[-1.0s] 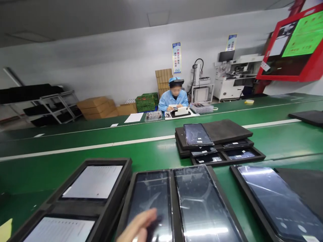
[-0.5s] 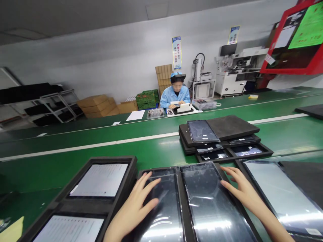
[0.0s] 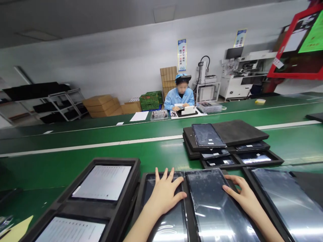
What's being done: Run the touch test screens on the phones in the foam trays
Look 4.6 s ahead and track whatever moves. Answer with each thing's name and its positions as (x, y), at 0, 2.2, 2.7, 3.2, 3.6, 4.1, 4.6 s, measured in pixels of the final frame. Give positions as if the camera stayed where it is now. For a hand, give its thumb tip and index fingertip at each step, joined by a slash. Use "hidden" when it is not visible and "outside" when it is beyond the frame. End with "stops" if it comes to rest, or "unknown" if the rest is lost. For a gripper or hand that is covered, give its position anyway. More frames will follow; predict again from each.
right hand: (225, 185)/(224, 179) (252, 205)/(235, 201) outside/(210, 227) (255, 234)/(236, 225) (226, 240)/(209, 229) outside/(236, 224) (220, 228)/(207, 213)

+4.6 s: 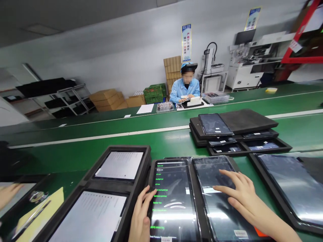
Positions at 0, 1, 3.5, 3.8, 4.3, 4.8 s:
left hand: (147, 219)/(155, 192) (183, 159)/(183, 158) (188, 157)/(189, 155) (175, 160)/(179, 157) (172, 182)/(177, 154) (176, 171)/(179, 157)
right hand: (225, 199)/(214, 189) (222, 160)/(214, 157) (233, 138)/(222, 152) (224, 157)/(216, 161) (230, 186)/(220, 190) (239, 180)/(225, 176)

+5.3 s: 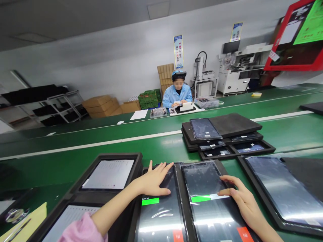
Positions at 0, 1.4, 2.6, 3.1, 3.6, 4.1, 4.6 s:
left hand: (168, 195)/(172, 164) (166, 186)/(177, 175) unknown
right hand: (229, 191)/(218, 195) (222, 178)/(218, 174) (219, 174)/(216, 172) (213, 168)/(214, 163) (218, 175)/(216, 173) (220, 176)/(215, 171) (221, 176)/(217, 173)

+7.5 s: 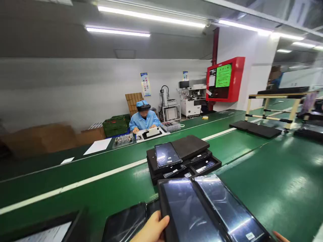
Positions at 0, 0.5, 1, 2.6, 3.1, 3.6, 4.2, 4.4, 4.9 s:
black foam tray with two tablets: (209, 212) (209, 204) (209, 198) stops
left hand: (176, 215)/(176, 215) (241, 202)/(248, 201) outside/(143, 204) unknown

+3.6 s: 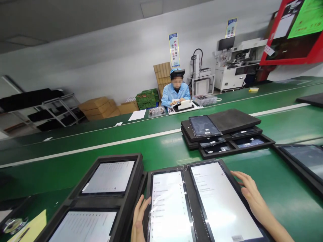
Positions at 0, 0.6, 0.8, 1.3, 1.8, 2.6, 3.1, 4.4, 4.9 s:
right hand: (240, 188)/(230, 176) (219, 225)/(211, 213) (252, 217)/(238, 205) (224, 230)/(214, 207) (233, 223)/(224, 200) (244, 213)/(241, 189) (214, 168)/(207, 166) (225, 168)/(217, 169) unknown

